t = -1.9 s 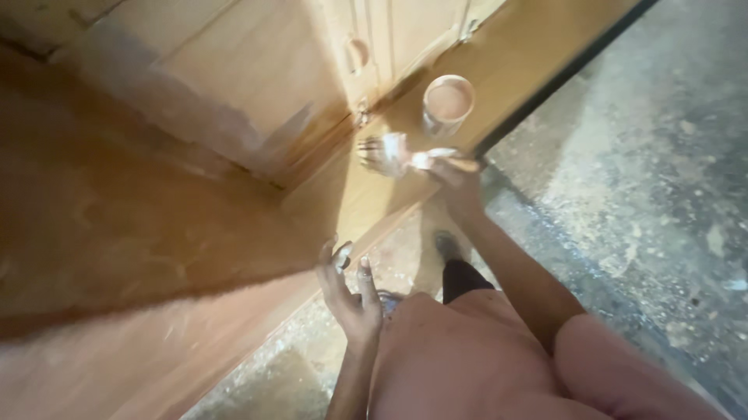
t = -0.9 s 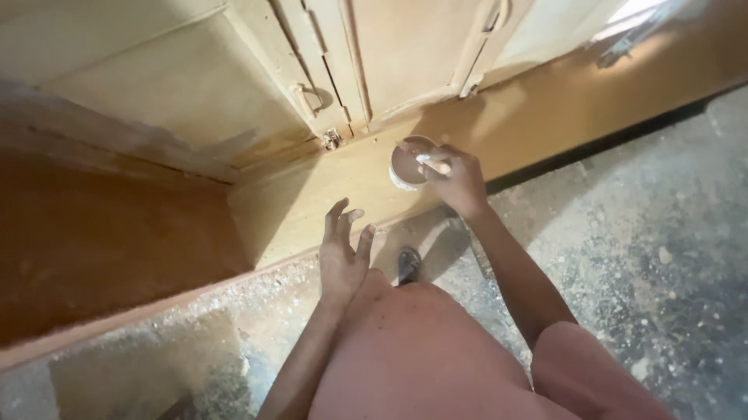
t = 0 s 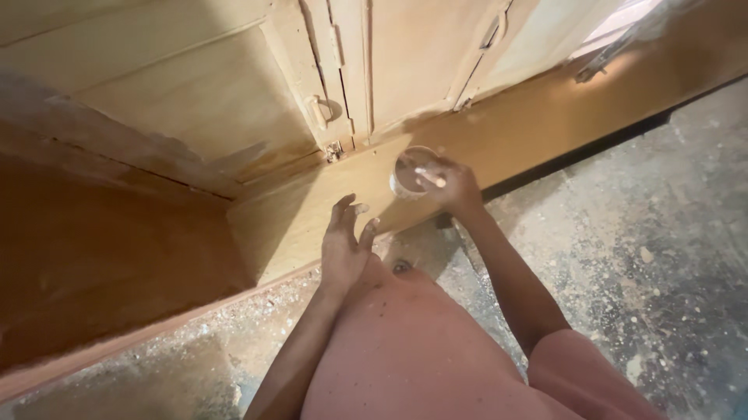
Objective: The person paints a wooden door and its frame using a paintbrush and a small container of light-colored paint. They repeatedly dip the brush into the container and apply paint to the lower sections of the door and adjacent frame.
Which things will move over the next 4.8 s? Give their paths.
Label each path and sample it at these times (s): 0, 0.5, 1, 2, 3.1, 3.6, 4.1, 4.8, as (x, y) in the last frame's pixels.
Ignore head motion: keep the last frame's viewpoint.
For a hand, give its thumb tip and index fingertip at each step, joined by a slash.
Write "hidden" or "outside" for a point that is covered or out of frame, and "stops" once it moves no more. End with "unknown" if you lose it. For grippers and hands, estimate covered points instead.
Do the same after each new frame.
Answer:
wooden-handled paintbrush: (422, 174) (429, 160) (429, 167) (431, 211) (485, 192) (485, 187) (481, 193) (375, 137)
left hand: (374, 221)/(362, 207) (371, 230)/(360, 214) (366, 231)/(354, 216) (362, 228)/(350, 213) (371, 230)/(353, 207) (373, 224)/(354, 205) (359, 226)/(343, 214) (120, 191)/(92, 166)
right hand: (421, 183)/(424, 169) (428, 167)/(432, 159) (426, 176)/(431, 166) (435, 243)/(429, 231) (518, 201)/(515, 193) (512, 191)/(509, 186) (516, 198)/(508, 193) (432, 161)/(423, 141)

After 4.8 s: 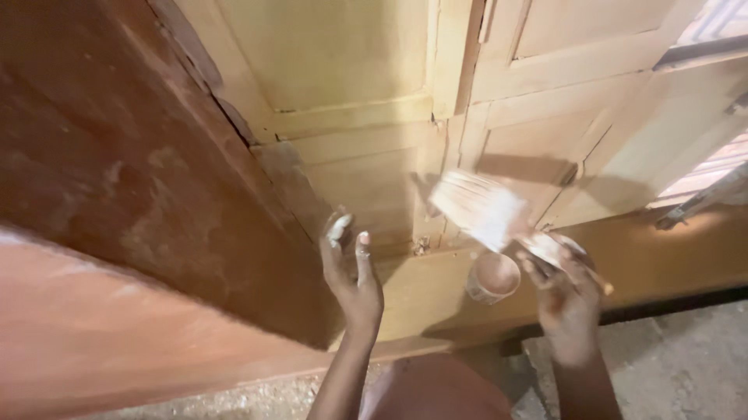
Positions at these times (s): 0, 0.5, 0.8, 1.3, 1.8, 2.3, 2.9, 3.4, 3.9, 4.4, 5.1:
wooden-handled paintbrush: (517, 232) (400, 208) (313, 236) (396, 221) (421, 211) (454, 206) (455, 213) (405, 221) (329, 229) (443, 211) (478, 205)
left hand: (361, 237)/(348, 218) (305, 253)/(291, 229) (275, 282)/(259, 256) (301, 286)/(291, 258) (358, 254)/(343, 229) (403, 241)/(389, 221) (365, 242)/(347, 224) (338, 245)/(325, 227) (306, 258)/(292, 236) (325, 256)/(313, 236) (409, 250)/(399, 234)
right hand: (569, 257)/(558, 241) (423, 232)/(435, 217) (321, 263)/(324, 252) (396, 248)/(401, 236) (421, 242)/(426, 228) (455, 243)/(459, 226) (454, 254)/(460, 237) (417, 251)/(421, 236) (347, 261)/(345, 248) (433, 256)/(436, 241) (485, 252)/(484, 237)

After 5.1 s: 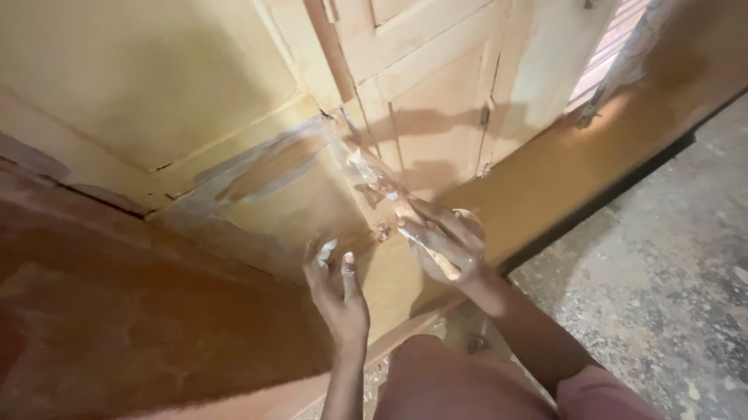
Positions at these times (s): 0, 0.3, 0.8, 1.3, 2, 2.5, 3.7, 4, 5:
wooden-handled paintbrush: (392, 192) (382, 206) (393, 198) (368, 241) (269, 274) (340, 232) (309, 268) (250, 303) (357, 243)
left hand: (347, 257)/(334, 245) (347, 252)/(333, 239) (345, 254)/(321, 241) (325, 263)/(306, 253) (253, 315)/(232, 303) (276, 321)/(261, 301) (256, 360)/(236, 337) (252, 359)/(230, 338) (285, 320)/(265, 303)
right hand: (415, 233)/(406, 222) (410, 256)/(397, 246) (415, 241)/(411, 232) (384, 275)/(377, 267) (296, 299)/(289, 294) (353, 274)/(348, 262) (322, 307)/(317, 298) (281, 326)/(278, 320) (368, 274)/(362, 260)

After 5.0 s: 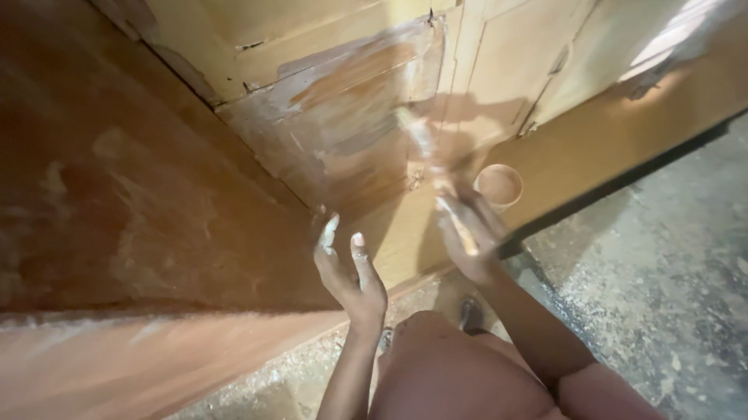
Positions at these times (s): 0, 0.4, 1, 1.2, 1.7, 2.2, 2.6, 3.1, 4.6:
wooden-handled paintbrush: (437, 173) (371, 195) (422, 177) (379, 202) (374, 216) (420, 199) (405, 199) (412, 190) (439, 176)
left hand: (356, 237)/(335, 217) (361, 220)/(338, 204) (372, 210)/(350, 194) (362, 218)/(339, 204) (352, 221)/(329, 205) (354, 224)/(334, 208) (368, 218)/(350, 201) (402, 204)/(377, 184) (415, 197)/(393, 185)
right hand: (440, 208)/(442, 191) (385, 223)/(382, 215) (432, 213)/(432, 202) (396, 233)/(390, 223) (395, 247)/(383, 239) (423, 237)/(420, 227) (416, 229)/(411, 217) (424, 222)/(415, 211) (449, 210)/(443, 201)

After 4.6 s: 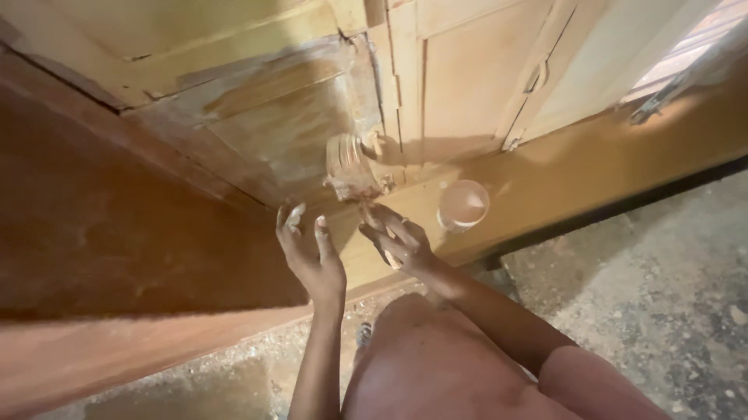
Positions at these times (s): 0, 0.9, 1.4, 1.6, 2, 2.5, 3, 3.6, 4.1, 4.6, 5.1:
wooden-handled paintbrush: (362, 198) (287, 240) (281, 231) (313, 222) (358, 215) (369, 207) (334, 230) (292, 238) (363, 219) (321, 229) (315, 237)
left hand: (319, 221)/(303, 206) (253, 246)/(251, 225) (254, 243)/(242, 226) (261, 243)/(254, 226) (305, 233)/(293, 217) (314, 227)/(299, 216) (293, 236)/(283, 224) (271, 254)/(255, 236) (286, 265)/(281, 249) (282, 267)/(275, 249) (285, 263)/(275, 245)
right hand: (372, 232)/(362, 224) (299, 272)/(291, 262) (294, 264)/(284, 256) (315, 258)/(306, 246) (372, 246)/(358, 233) (372, 241)/(365, 229) (345, 252)/(337, 242) (301, 259)/(295, 248) (364, 243)/(366, 228) (333, 247)/(330, 232) (312, 257)/(312, 248)

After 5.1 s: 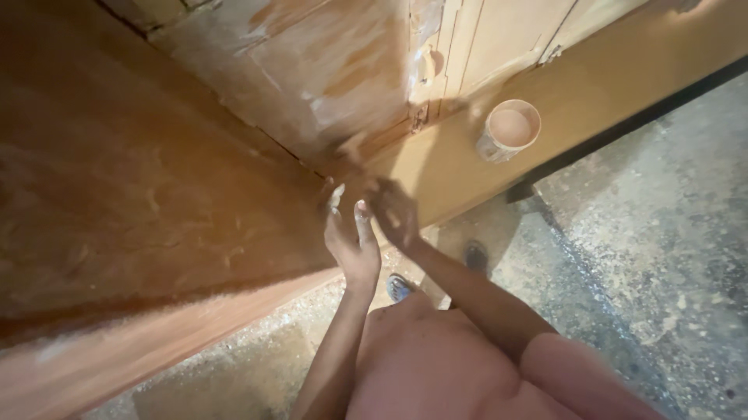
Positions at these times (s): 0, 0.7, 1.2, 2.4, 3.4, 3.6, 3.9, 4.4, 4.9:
wooden-handled paintbrush: (369, 181) (397, 167) (521, 159) (548, 102) (540, 99) (562, 88) (590, 109) (613, 141) (606, 142)
left hand: (359, 203)/(343, 187) (372, 202)/(354, 186) (416, 188)/(415, 198) (497, 150)/(491, 164) (505, 136)/(492, 150) (501, 144)/(488, 155) (512, 135)/(506, 155) (505, 133)/(496, 151) (501, 132)/(494, 148)
right hand: (368, 202)/(367, 192) (396, 182)/(395, 172) (531, 171)/(532, 158) (551, 109)/(551, 98) (542, 105)/(542, 94) (562, 91)/(570, 83) (589, 123)/(590, 105) (614, 160)/(612, 150) (637, 145)/(633, 142)

